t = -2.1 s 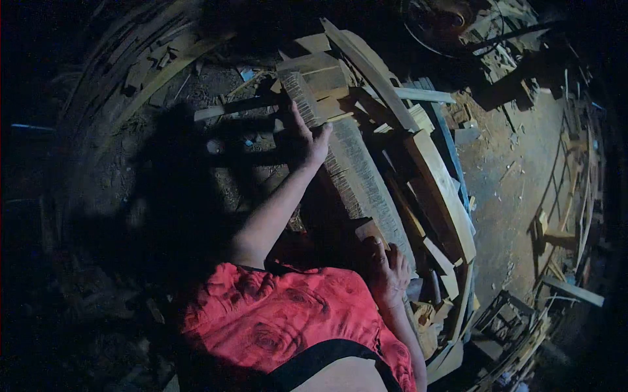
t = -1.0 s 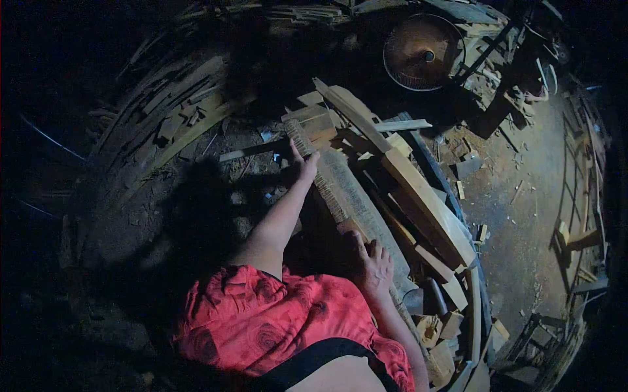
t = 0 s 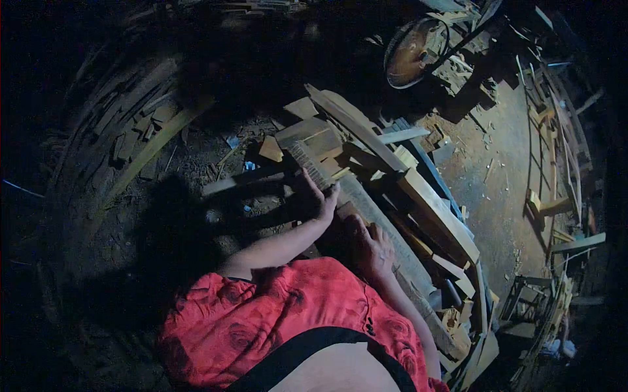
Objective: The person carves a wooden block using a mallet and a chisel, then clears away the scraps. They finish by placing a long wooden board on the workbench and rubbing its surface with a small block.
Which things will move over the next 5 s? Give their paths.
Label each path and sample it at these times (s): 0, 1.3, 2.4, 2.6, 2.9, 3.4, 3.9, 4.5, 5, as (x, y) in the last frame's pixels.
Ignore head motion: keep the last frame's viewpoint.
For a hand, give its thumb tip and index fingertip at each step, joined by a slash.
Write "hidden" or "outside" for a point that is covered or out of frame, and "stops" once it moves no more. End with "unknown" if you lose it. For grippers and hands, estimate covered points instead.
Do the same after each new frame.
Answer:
long rough wooden board: (343, 204) (368, 235) (356, 224) (369, 246) (369, 244) (395, 272) (388, 265) (399, 254) (390, 250)
small brown wooden block: (350, 217) (328, 189) (289, 146) (321, 173) (433, 295) (372, 222) (447, 308) (383, 229) (457, 295)
left hand: (336, 185)/(300, 168) (314, 155)/(289, 145) (294, 154)/(293, 152) (300, 154)/(296, 146) (302, 153)/(299, 142) (329, 214)/(343, 179) (345, 235)/(367, 216) (341, 204)/(352, 189) (367, 214)/(362, 206)
right hand: (362, 244)/(360, 220) (337, 221)/(336, 192) (294, 175)/(300, 139) (321, 207)/(331, 176) (409, 308)/(433, 297) (367, 247)/(381, 229) (425, 322)/(447, 310) (373, 253)/(387, 232) (447, 312)/(459, 300)

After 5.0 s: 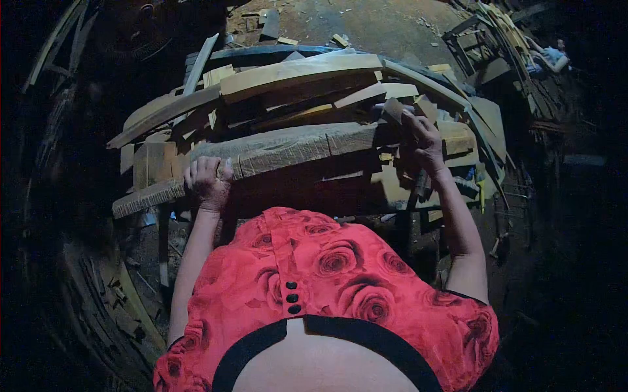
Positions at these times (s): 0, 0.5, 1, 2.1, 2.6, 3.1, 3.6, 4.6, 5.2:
long rough wooden board: (285, 157) (277, 156) (278, 158) (241, 165) (216, 170) (226, 159) (272, 161) (259, 161) (248, 159)
small brown wooden block: (395, 113) (284, 167) (380, 129) (256, 164) (290, 160) (193, 167) (394, 124) (378, 138) (200, 166)
left hand: (228, 163)/(219, 163) (229, 162)/(219, 162) (229, 162)/(219, 163) (223, 161)/(217, 160) (174, 171)/(174, 171) (176, 168)/(175, 169) stops
right hand: (406, 135)/(401, 115) (319, 175)/(296, 160) (394, 143)/(384, 128) (294, 170)/(267, 156) (320, 169)/(293, 156) (231, 181)/(195, 163) (400, 146)/(396, 123) (390, 155)/(380, 137) (237, 173)/(204, 162)

